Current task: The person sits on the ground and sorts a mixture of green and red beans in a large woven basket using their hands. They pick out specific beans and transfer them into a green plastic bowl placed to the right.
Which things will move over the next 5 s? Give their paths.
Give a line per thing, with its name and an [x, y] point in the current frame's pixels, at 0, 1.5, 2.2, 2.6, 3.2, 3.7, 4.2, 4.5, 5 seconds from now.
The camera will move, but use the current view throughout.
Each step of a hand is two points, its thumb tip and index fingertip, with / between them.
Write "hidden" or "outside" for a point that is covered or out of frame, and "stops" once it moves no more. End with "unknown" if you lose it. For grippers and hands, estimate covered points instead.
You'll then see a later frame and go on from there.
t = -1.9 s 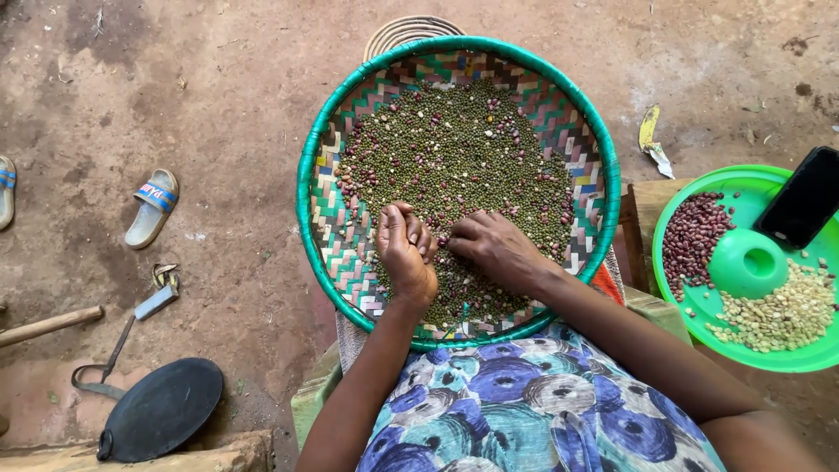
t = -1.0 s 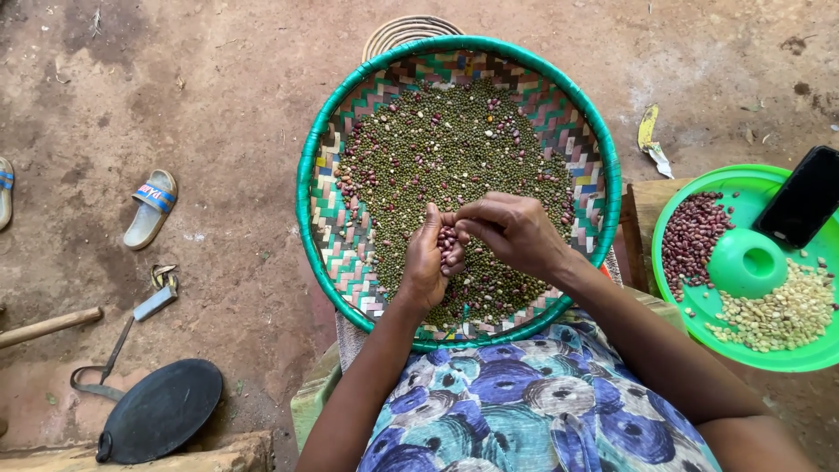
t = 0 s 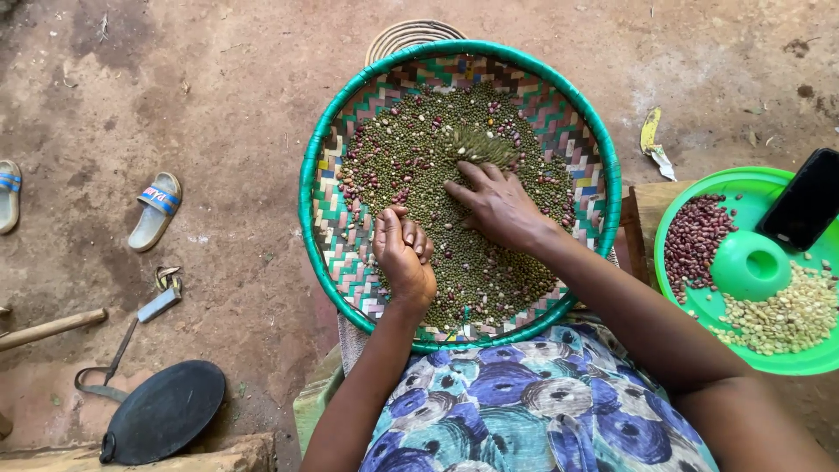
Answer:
handful of red beans: [417, 244] hidden [376, 193] hidden hidden hidden hidden [381, 205] hidden
left hand: [382, 211]/[400, 213] [471, 181]/[477, 169] [369, 172]/[385, 175] [386, 191]/[379, 188] [395, 178]/[393, 169] [394, 181]/[391, 181] [392, 188]/[390, 190] [373, 174]/[379, 177] [400, 191]/[393, 185]
right hand: [468, 222]/[446, 180] [487, 185]/[487, 175] [447, 162]/[446, 153] [421, 172]/[419, 167] [416, 168]/[411, 162] [429, 176]/[427, 162] [425, 156]/[421, 146] [420, 175]/[418, 168] [434, 208]/[432, 191]

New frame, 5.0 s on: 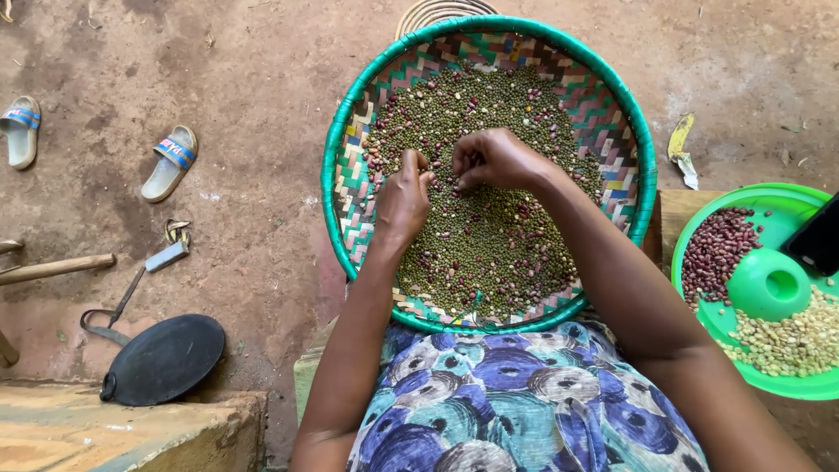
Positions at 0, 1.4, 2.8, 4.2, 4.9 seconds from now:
left hand: [427, 172]/[420, 166] [412, 165]/[419, 172] [422, 157]/[421, 184] [375, 155]/[401, 148] [343, 146]/[372, 149]
right hand: [460, 194]/[460, 176] [462, 195]/[461, 189] [453, 160]/[452, 157] [410, 177]/[398, 140] [415, 239]/[395, 193]

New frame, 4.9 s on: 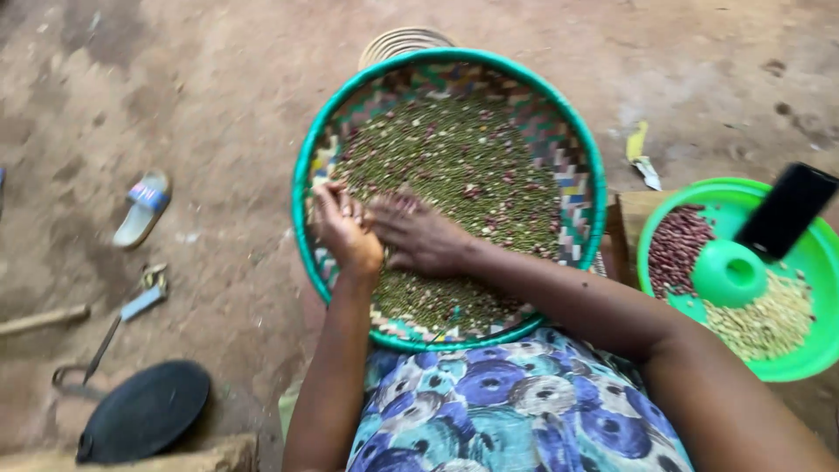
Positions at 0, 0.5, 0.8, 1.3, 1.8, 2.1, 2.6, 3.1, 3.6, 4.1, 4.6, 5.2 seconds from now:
handful of red beans: [354, 216] [349, 213] hidden hidden hidden hidden hidden hidden [381, 203] hidden hidden [387, 205]
pile of mixed green and red beans: [448, 206] [439, 215] [441, 224] stops
left hand: [308, 188]/[336, 189] [319, 185]/[336, 180] [384, 183]/[390, 181] [395, 201]/[386, 189] [385, 182]/[398, 190] [383, 172]/[390, 200] [402, 198]/[396, 197] [412, 206]/[405, 201] [372, 170]/[381, 168] [386, 176]/[392, 178] [385, 176]/[395, 179] [374, 172]/[387, 173]
right hand: [386, 270]/[364, 227] [456, 279]/[438, 257] [426, 185]/[418, 179] [414, 186]/[414, 182] [411, 182]/[403, 172] [405, 201]/[404, 188] [413, 194]/[415, 186] [417, 195]/[411, 186] [443, 154]/[427, 142] [419, 184]/[415, 172] [411, 165]/[410, 159] [417, 184]/[419, 175]

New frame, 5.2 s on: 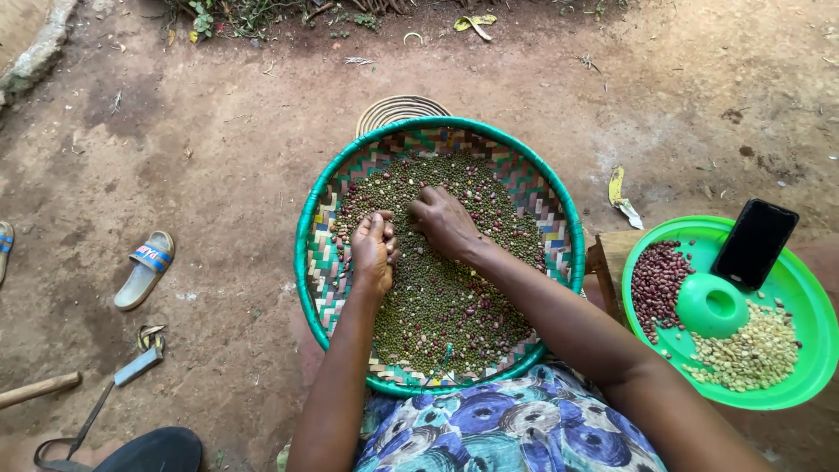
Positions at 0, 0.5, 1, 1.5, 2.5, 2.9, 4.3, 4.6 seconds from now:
left hand: [374, 214]/[387, 214] [361, 215]/[371, 210] [388, 214]/[398, 216] [392, 216]/[402, 219] [411, 217]/[403, 212] [375, 228]/[362, 213] [375, 224]/[373, 232] [378, 233]/[389, 262]
right hand: [415, 223]/[416, 215] [445, 184]/[431, 179] [427, 207]/[430, 202] [423, 210]/[420, 201] [418, 214]/[420, 209] [429, 215]/[425, 209] [415, 233]/[417, 227] [396, 238]/[401, 225]

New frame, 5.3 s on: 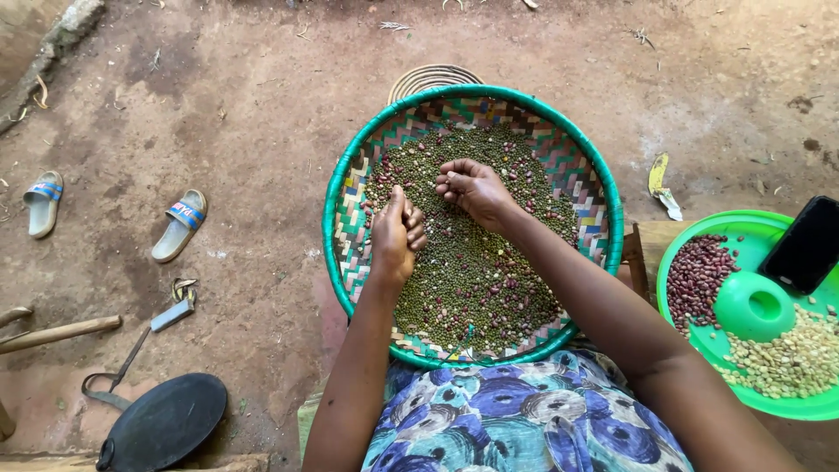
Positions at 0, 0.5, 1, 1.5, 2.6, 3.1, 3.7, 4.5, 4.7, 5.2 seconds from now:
handful of red beans: [408, 228] hidden hidden hidden [380, 208] [385, 204] hidden hidden hidden hidden
left hand: [392, 186]/[405, 214] [425, 214]/[419, 210] [430, 223]/[432, 220] [424, 205]/[424, 205] [362, 182]/[379, 181] [369, 175]/[385, 175] [420, 150]/[428, 157] [438, 176]/[429, 180] [443, 168]/[443, 160] [461, 188]/[456, 182]
right hand: [450, 174]/[445, 168] [438, 238]/[439, 230] [457, 219]/[453, 206] [454, 180]/[447, 178] [448, 319]/[404, 301] [459, 257]/[454, 206] [468, 175]/[464, 162] [493, 153]/[478, 146] [474, 175]/[471, 164] [473, 164]/[472, 162]

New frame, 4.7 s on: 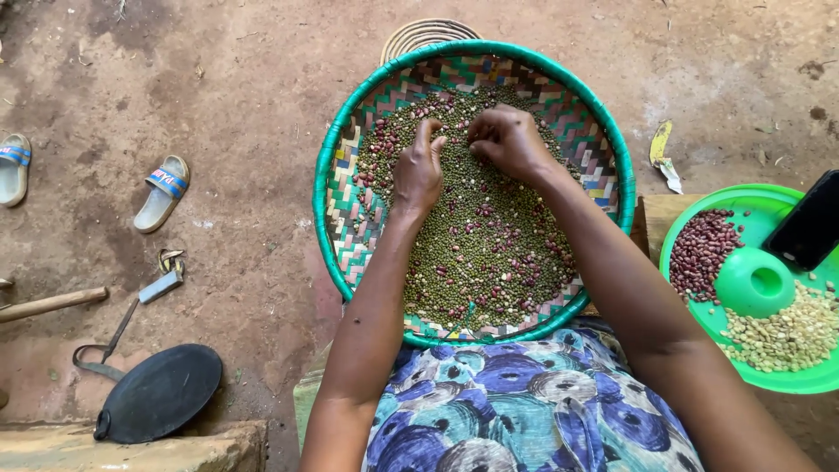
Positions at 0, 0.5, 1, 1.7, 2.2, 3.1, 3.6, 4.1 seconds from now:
handful of red beans: hidden hidden hidden hidden hidden hidden [452, 179] [417, 160]
left hand: [441, 137]/[440, 128] [459, 159]/[454, 152] [448, 141]/[452, 144] [444, 153]/[433, 149] [434, 137]/[427, 144] [456, 158]/[453, 157] [424, 135]/[466, 155] [393, 126]/[410, 126]
right hand: [473, 144]/[470, 133] [472, 133]/[471, 131] [465, 154]/[470, 146] [461, 137]/[461, 132] [456, 155]/[457, 145] [468, 180]/[470, 171] [464, 138]/[448, 128] [433, 281]/[417, 229]

